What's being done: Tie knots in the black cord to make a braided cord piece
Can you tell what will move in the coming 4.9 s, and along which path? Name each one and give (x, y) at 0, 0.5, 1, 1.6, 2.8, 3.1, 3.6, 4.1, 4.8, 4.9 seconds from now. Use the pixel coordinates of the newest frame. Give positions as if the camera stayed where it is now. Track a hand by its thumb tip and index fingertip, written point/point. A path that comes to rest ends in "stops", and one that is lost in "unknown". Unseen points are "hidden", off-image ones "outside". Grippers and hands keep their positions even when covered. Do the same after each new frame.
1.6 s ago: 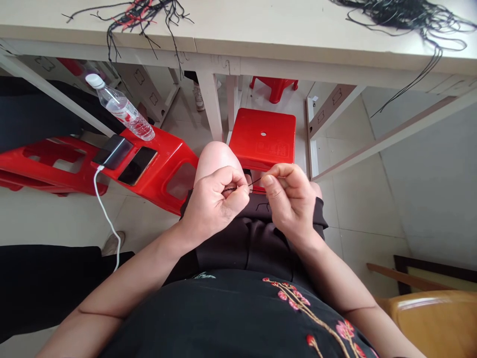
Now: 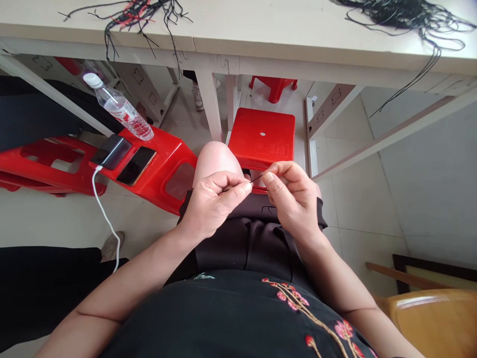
thin black braided cord: (256, 179) (255, 186) (251, 193) (249, 194) (252, 199) (251, 202) (253, 188) stops
left hand: (249, 185)/(248, 188) (247, 193)/(244, 200) (249, 197)/(252, 196) (245, 197)/(244, 201) (242, 201)/(242, 213) (242, 205)/(239, 222) (242, 196)/(239, 192) (243, 192)/(219, 210) (247, 196)/(250, 189) (246, 195)/(249, 188)
right hand: (264, 175)/(267, 180) (263, 181)/(264, 185) (257, 192)/(253, 192) (254, 196)/(254, 199) (254, 192)/(259, 199) (254, 198)/(263, 205) (263, 186)/(256, 183) (259, 188)/(260, 196) (256, 188)/(256, 201) (255, 189)/(255, 202)

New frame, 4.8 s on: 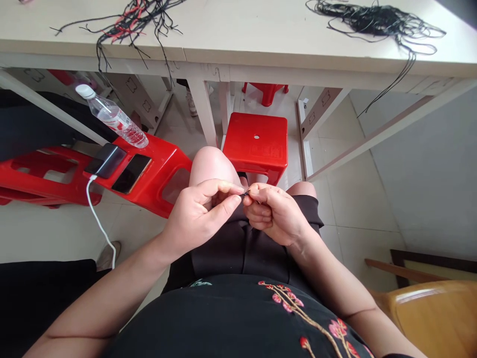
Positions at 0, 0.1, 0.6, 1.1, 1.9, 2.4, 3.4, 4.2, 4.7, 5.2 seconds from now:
thin black braided cord: (244, 194) (243, 194) (242, 195) (245, 192) (227, 175) (225, 171) (266, 198) (265, 197) (262, 197) (257, 198)
left hand: (240, 201)/(243, 193) (239, 200)/(242, 192) (237, 199)/(235, 183) (236, 197)/(233, 186) (166, 180)/(165, 164) (165, 173)/(166, 166) (256, 201)/(264, 198) (258, 201)/(262, 197) (257, 198)/(257, 196) (254, 192)/(246, 183)
right hand: (249, 192)/(250, 204) (247, 193)/(249, 206) (246, 196)/(246, 195) (256, 193)/(256, 198) (282, 172)/(284, 180) (292, 173)/(291, 184) (274, 202)/(282, 195) (271, 200)/(285, 193) (268, 199)/(279, 198) (260, 201)/(263, 206)

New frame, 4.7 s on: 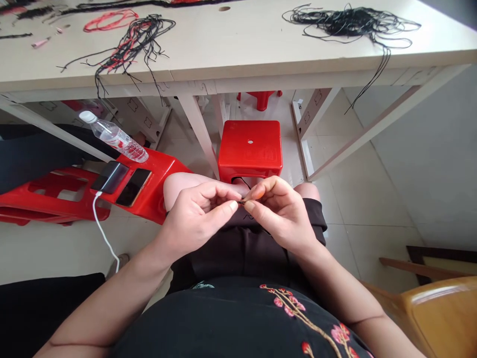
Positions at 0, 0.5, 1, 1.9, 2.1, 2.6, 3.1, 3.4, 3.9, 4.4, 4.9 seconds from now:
left hand: (237, 203)/(238, 201) (235, 198)/(229, 189) (242, 208)/(234, 193) (241, 205)/(231, 195) (238, 206)/(232, 196) (239, 207)/(234, 197) (239, 210)/(238, 194) (237, 211)/(236, 198) stops
right hand: (246, 204)/(257, 201) (241, 206)/(245, 210) (243, 206)/(253, 214) (244, 202)/(249, 212) (246, 201)/(246, 209) (243, 209)/(247, 213) (244, 208)/(248, 211) (244, 210)/(245, 207) (243, 213)/(249, 205) (247, 211)/(250, 203) (243, 210)/(247, 211)

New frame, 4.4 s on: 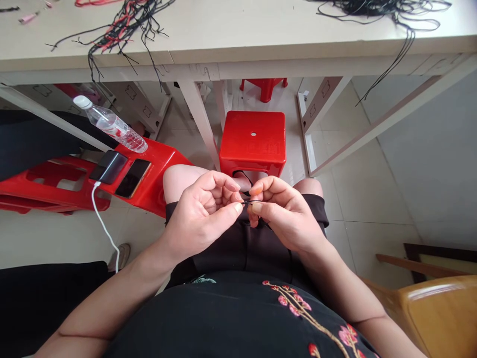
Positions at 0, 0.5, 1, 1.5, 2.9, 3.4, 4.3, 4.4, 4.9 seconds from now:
left hand: (243, 206)/(237, 194) (242, 201)/(236, 192) (250, 203)/(242, 189) (248, 199)/(238, 188) (250, 206)/(247, 208) (244, 205)/(239, 211) (243, 202)/(235, 182) (245, 204)/(239, 182) (243, 200)/(228, 184)
right hand: (251, 206)/(254, 197) (246, 205)/(250, 206) (250, 201)/(248, 194) (258, 201)/(262, 195) (255, 192)/(258, 208) (257, 200)/(260, 216) (248, 199)/(253, 208) stops

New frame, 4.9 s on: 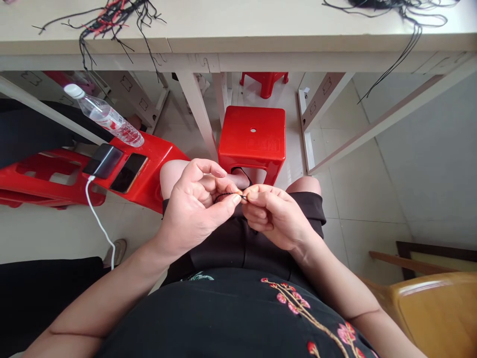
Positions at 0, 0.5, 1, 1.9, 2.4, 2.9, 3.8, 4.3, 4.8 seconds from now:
thin black braided cord: (243, 196) (242, 194) (242, 195) (244, 197) (245, 198) (242, 197) (241, 195) (224, 200) (231, 203)
left hand: (242, 197)/(227, 180) (239, 193)/(229, 178) (239, 193)/(229, 179) (239, 196)/(234, 181) (242, 197)/(236, 181) (245, 201)/(238, 180) (238, 194)/(225, 177) (214, 198)/(203, 197) (219, 205)/(206, 200)
right hand: (248, 194)/(251, 204) (247, 194)/(247, 203) (247, 191)/(250, 202) (244, 203)/(248, 197) (248, 196)/(251, 207) (245, 198)/(249, 205) (244, 192)/(243, 204) (239, 206)/(238, 211) (250, 199)/(248, 203)

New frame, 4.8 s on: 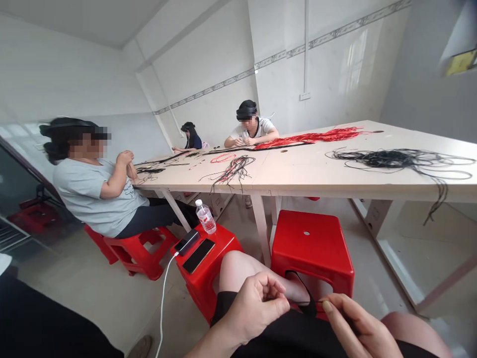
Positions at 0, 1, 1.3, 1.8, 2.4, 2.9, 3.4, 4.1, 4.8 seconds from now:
thin black braided cord: (306, 302) (319, 271) (327, 276) (327, 290) (309, 277) (312, 280) (314, 285) (308, 279) (312, 279)
left hand: (295, 300)/(283, 291) (310, 269)/(296, 265) (326, 275)/(306, 270) (323, 279)/(306, 275) (298, 265)/(287, 260) (309, 276)/(304, 268) (315, 291)/(312, 280) (304, 275)/(295, 269) (309, 275)/(295, 268)
right hand: (323, 302)/(322, 309) (307, 313)/(318, 272) (326, 305)/(342, 279) (317, 322)/(312, 311) (322, 301)/(317, 300) (318, 291)/(324, 306) (316, 285)/(323, 299) (319, 304)/(318, 298) (315, 282)/(314, 290)

